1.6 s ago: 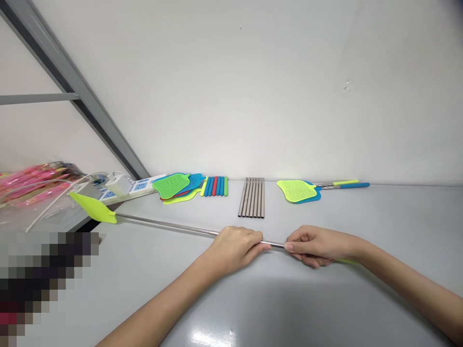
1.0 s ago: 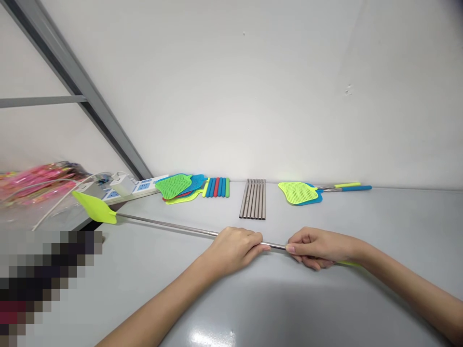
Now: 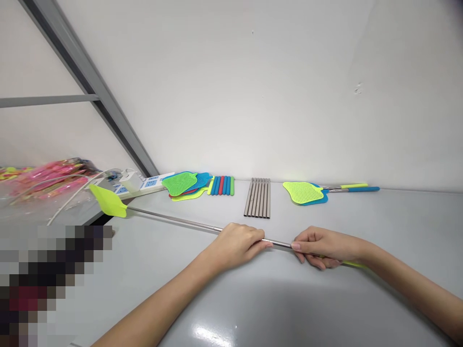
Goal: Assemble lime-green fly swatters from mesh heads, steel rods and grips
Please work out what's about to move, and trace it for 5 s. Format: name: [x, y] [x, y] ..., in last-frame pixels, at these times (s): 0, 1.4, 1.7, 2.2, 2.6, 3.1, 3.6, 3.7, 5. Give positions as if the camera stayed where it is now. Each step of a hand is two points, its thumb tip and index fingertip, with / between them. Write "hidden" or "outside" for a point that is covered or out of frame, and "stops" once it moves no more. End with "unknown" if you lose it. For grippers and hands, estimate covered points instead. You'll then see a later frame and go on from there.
lime-green fly swatter with extended steel rod: [216, 228] [219, 231] [219, 232] [219, 233] [219, 233] [220, 233] [223, 236] [224, 239] [222, 233]
left hand: [271, 244]/[256, 248] [269, 243]/[257, 251] [269, 242]/[258, 252] [270, 243]/[258, 252] [269, 243]/[257, 252] [269, 243]/[258, 251] [286, 256]/[276, 259] [285, 255]/[273, 258] [279, 247]/[266, 250]
right hand: [295, 245]/[305, 264] [293, 247]/[299, 265] [294, 249]/[300, 267] [292, 247]/[306, 268] [292, 247]/[307, 268] [292, 247]/[308, 267] [289, 252]/[298, 270] [288, 253]/[302, 269] [296, 248]/[305, 265]

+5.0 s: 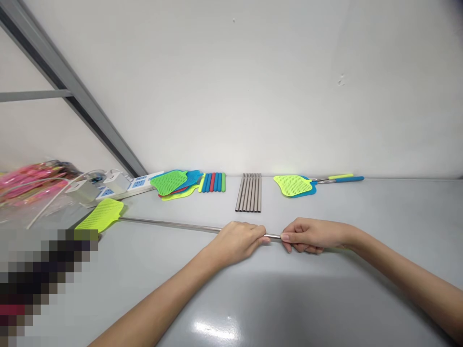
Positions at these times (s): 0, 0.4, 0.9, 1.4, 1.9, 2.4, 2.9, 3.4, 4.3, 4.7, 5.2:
lime-green fly swatter with extended steel rod: [213, 229] [212, 228] [211, 225] [211, 222] [207, 220] [205, 220] [202, 218] [200, 214] [196, 213] stops
left hand: [269, 239]/[256, 242] [266, 238]/[255, 241] [265, 237]/[254, 240] [264, 235]/[252, 237] [260, 233]/[247, 235] [257, 232]/[245, 233] [254, 230]/[242, 232] [251, 227]/[238, 229] [246, 226]/[233, 227] stops
right hand: [284, 239]/[294, 254] [286, 237]/[295, 253] [285, 239]/[291, 253] [285, 236]/[289, 251] [284, 234]/[289, 250] [287, 233]/[291, 249] [294, 231]/[296, 247] [296, 230]/[301, 244] [300, 229]/[307, 243] stops

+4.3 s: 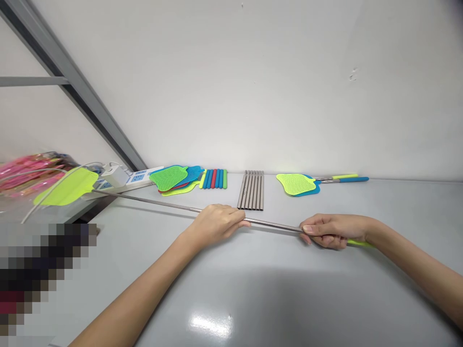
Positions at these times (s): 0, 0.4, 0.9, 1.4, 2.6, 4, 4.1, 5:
lime-green fly swatter with extended steel rod: [197, 210] [196, 209] [194, 209] [194, 206] [240, 215] [260, 224] [262, 227] [279, 231]
left hand: [249, 225]/[235, 225] [247, 223]/[234, 225] [246, 223]/[233, 224] [241, 216]/[230, 219] [248, 219]/[232, 219] [247, 221]/[240, 225] [255, 227]/[249, 231] [242, 224]/[227, 236]
right hand: [304, 229]/[311, 244] [306, 229]/[312, 243] [306, 226]/[312, 243] [309, 225]/[303, 239] [301, 230]/[292, 239] [299, 230]/[302, 246] [298, 232]/[300, 248] [299, 236]/[310, 251]

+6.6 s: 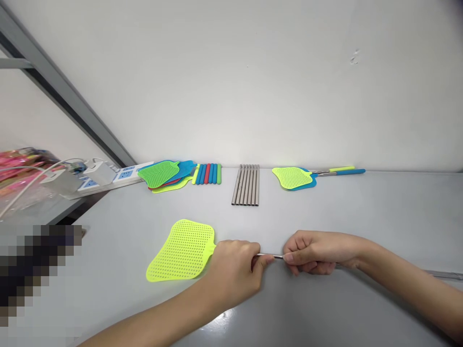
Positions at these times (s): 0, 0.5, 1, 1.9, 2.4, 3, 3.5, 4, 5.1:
lime-green fly swatter with extended steel rod: [279, 257] [279, 259] [277, 247] [297, 212] [300, 216] [300, 226] [299, 229] [299, 233] [294, 235]
left hand: [268, 254]/[251, 271] [274, 259]/[256, 274] [268, 247]/[255, 257] [236, 202]/[226, 172] [241, 211]/[217, 180] [244, 225]/[224, 200] [245, 227]/[226, 202] [247, 231]/[228, 203] [249, 231]/[230, 202]
right hand: [286, 262]/[299, 276] [283, 264]/[301, 278] [285, 251]/[297, 267] [317, 217]/[322, 232] [321, 223]/[322, 237] [319, 234]/[331, 246] [317, 236]/[329, 248] [312, 239]/[324, 252] [304, 239]/[304, 254]

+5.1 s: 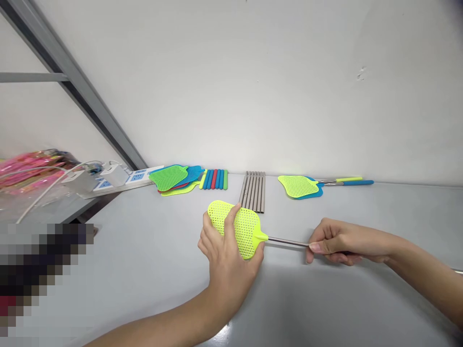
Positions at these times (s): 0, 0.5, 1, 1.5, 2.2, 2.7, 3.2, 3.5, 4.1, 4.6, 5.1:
lime-green fly swatter with extended steel rod: [301, 245] [299, 244] [298, 244] [297, 244] [290, 248] [295, 254] [297, 252] [299, 244] [298, 236] stops
left hand: [255, 239]/[237, 208] [256, 240]/[240, 212] [259, 244]/[242, 215] [250, 242]/[242, 214] [253, 240]/[246, 218] [258, 246]/[250, 222] [258, 243]/[253, 221] [252, 231]/[248, 209] [236, 204]/[237, 205] stops
right hand: [311, 250]/[311, 266] [307, 248]/[306, 264] [305, 249]/[304, 264] [305, 249]/[304, 264] [297, 246]/[291, 258] [294, 246]/[294, 265] [296, 244]/[296, 266] [304, 242]/[300, 259] [308, 237]/[315, 256] stops

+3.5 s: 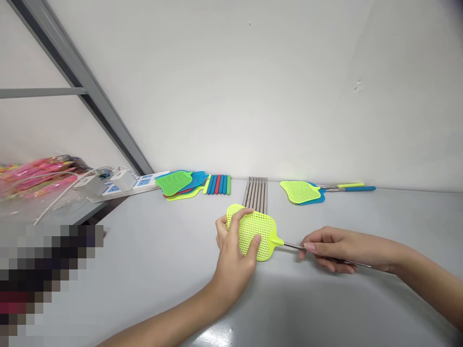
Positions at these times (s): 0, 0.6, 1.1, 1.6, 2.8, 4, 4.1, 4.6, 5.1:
left hand: [255, 235]/[251, 214] [240, 209]/[240, 210] [240, 207]/[241, 209] [240, 209]/[239, 209] [240, 218]/[260, 224] [247, 219]/[258, 224] [247, 220]/[257, 223] [248, 220]/[257, 221] [247, 223]/[260, 225]
right hand: [307, 247]/[303, 264] [311, 242]/[318, 261] [311, 241]/[319, 261] [311, 243]/[318, 263] [311, 250]/[322, 269] stops

